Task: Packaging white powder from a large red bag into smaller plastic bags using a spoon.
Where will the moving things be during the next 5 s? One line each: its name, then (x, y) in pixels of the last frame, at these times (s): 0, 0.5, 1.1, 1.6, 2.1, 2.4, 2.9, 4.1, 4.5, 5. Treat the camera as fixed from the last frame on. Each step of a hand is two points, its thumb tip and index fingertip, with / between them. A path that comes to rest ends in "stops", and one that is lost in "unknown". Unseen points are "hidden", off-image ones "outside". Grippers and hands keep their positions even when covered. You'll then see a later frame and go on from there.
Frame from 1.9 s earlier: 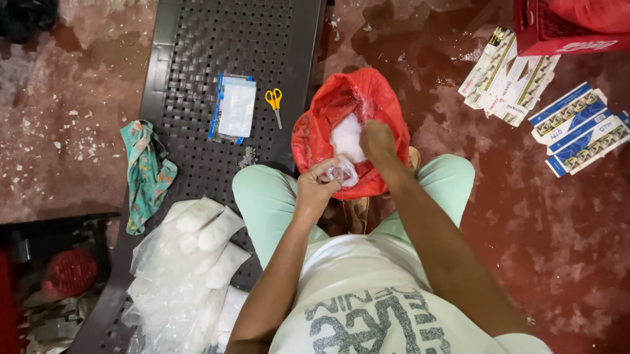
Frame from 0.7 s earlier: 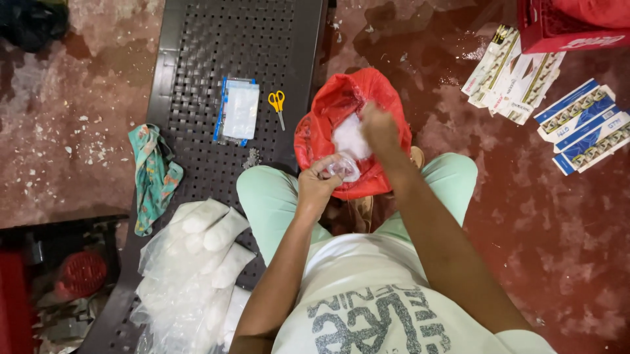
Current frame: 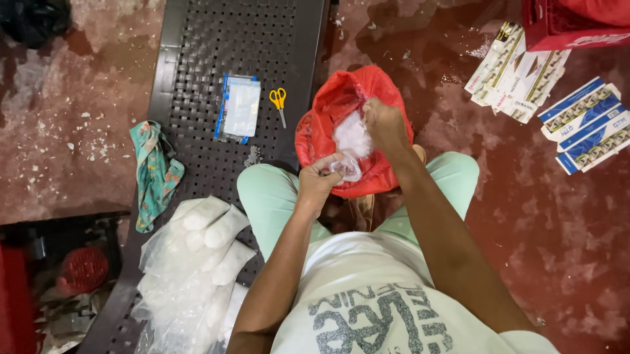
gold spoon: (361, 122) (358, 123) (368, 130) (381, 125) (401, 117) (374, 135) (353, 142) (356, 133) stops
small clear plastic bag: (345, 168) (344, 167) (340, 160) (341, 163) (348, 157) (352, 152) (346, 152) (338, 167) stops
left hand: (345, 170)/(340, 154) (341, 176)/(344, 159) (337, 174)/(335, 152) (341, 171)/(338, 150) (344, 170)/(340, 147) (347, 167)/(342, 143) (341, 164)/(333, 142) (336, 178)/(330, 155) stops
right hand: (363, 111)/(368, 113) (360, 117)/(364, 118) (373, 117)/(377, 120) (366, 122)/(367, 123) (427, 103)/(419, 106) (386, 121)/(380, 131) (374, 145)/(370, 146) (363, 116)/(365, 119) (361, 124)/(364, 129) (358, 131)/(358, 133)

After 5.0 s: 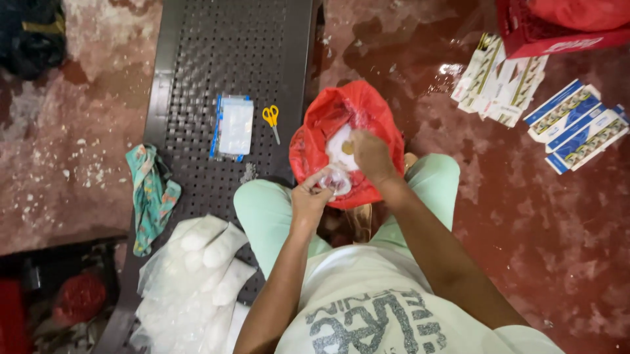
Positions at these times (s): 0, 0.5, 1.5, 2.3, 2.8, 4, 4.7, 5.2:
gold spoon: (349, 147) (360, 125) (342, 147) (346, 148) (349, 149) (386, 129) (350, 146) (364, 134)
left hand: (333, 191)/(326, 170) (328, 191)/(327, 170) (330, 190)/(329, 173) (329, 185)/(332, 168) (329, 185)/(330, 165) (338, 175)/(333, 157) (331, 178)/(326, 158) (336, 177)/(329, 160)
right hand: (351, 142)/(351, 144) (371, 111)/(365, 120) (347, 137)/(342, 140) (351, 131)/(353, 144) (357, 132)/(353, 139) (405, 111)/(396, 118) (353, 131)/(353, 136) (375, 121)/(370, 126)

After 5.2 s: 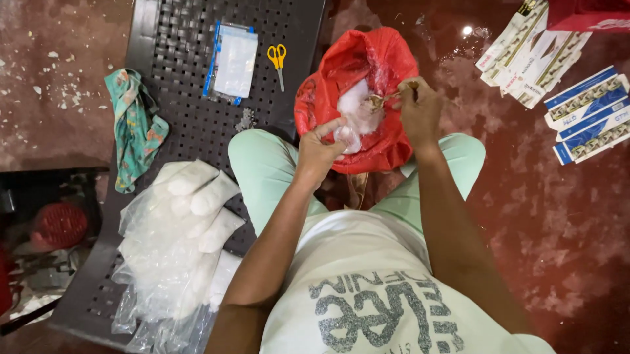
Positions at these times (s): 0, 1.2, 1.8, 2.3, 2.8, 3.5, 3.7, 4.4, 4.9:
gold spoon: (388, 97) (361, 125) (389, 96) (374, 94) hidden hidden hidden (374, 91) (380, 90)
right hand: (404, 84)/(397, 89) (367, 120)/(366, 118) (404, 76)/(401, 82) (380, 80)/(378, 86) (376, 81)/(378, 90) (372, 91)/(373, 93) (391, 87)/(391, 88) (377, 77)/(388, 77) (391, 69)/(393, 77)

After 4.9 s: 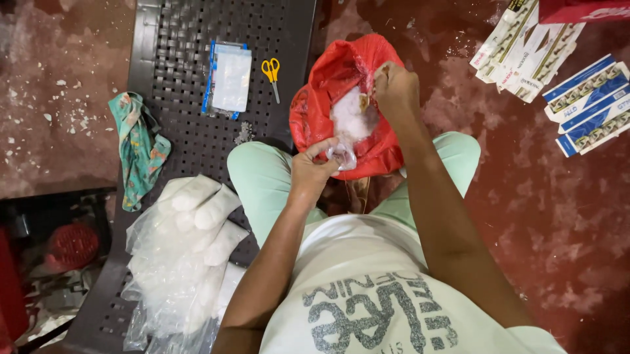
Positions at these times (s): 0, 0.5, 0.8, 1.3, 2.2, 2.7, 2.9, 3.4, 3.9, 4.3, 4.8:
gold spoon: (369, 95) (381, 94) (377, 101) (366, 109) (379, 105) (370, 110) (398, 102) (371, 132) (352, 136) (349, 141) (351, 144)
right hand: (378, 75)/(381, 82) (395, 82)/(389, 87) (396, 84)/(392, 90) (374, 94)/(372, 98) (395, 92)/(390, 96) (385, 93)/(382, 100) (422, 90)/(416, 89) (386, 116)/(381, 121) (361, 141)/(358, 137) (360, 150)/(357, 147) (371, 156)/(365, 155)

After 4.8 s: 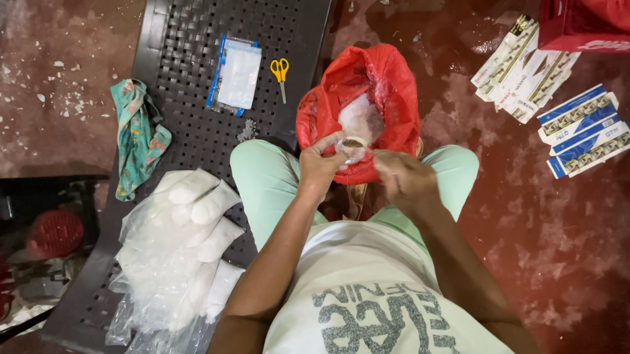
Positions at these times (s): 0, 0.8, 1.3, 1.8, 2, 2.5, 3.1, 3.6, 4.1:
gold spoon: (362, 148) (371, 105) (366, 108) (360, 112) (372, 107) (373, 112) (381, 107) (400, 109) (389, 137)
left hand: (349, 154)/(343, 134) (342, 165)/(346, 139) (342, 164)/(345, 140) (344, 164)/(347, 141) (343, 166)/(346, 142) (344, 163)/(345, 140) (346, 164)/(346, 141) (349, 164)/(346, 139) (353, 162)/(349, 138)
right hand: (381, 161)/(375, 160) (379, 102)/(376, 105) (366, 119)/(367, 122) (363, 106)/(361, 111) (377, 101)/(373, 103) (377, 108)/(378, 112) (386, 99)/(384, 103) (422, 99)/(418, 100) (406, 124)/(401, 126)

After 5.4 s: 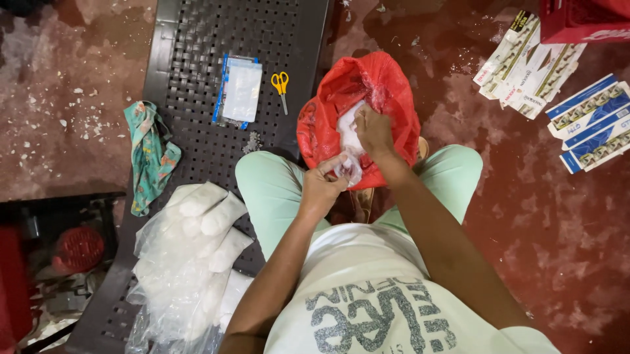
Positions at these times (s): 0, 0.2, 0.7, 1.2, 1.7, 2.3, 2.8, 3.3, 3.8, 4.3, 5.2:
gold spoon: (355, 124) (366, 113) (363, 120) (360, 125) (374, 111) (369, 114) (365, 117) (366, 118) (367, 120) (364, 120) (413, 130)
left hand: (345, 185)/(341, 162) (344, 185)/(340, 161) (344, 184)/(343, 159) (343, 178)/(339, 157) (346, 174)/(339, 155) (348, 174)/(341, 156) (350, 176)/(343, 156) (350, 176)/(344, 157) (349, 176)/(342, 158) (351, 175)/(344, 156) (360, 167)/(350, 147)
right hand: (353, 115)/(359, 123) (368, 104)/(366, 111) (366, 118)/(367, 124) (367, 112)/(369, 116) (378, 104)/(383, 107) (367, 133)/(367, 131) (378, 109)/(380, 113) (376, 116)/(378, 115) (376, 109)/(378, 114) (381, 105)/(383, 104) (435, 115)/(425, 118)

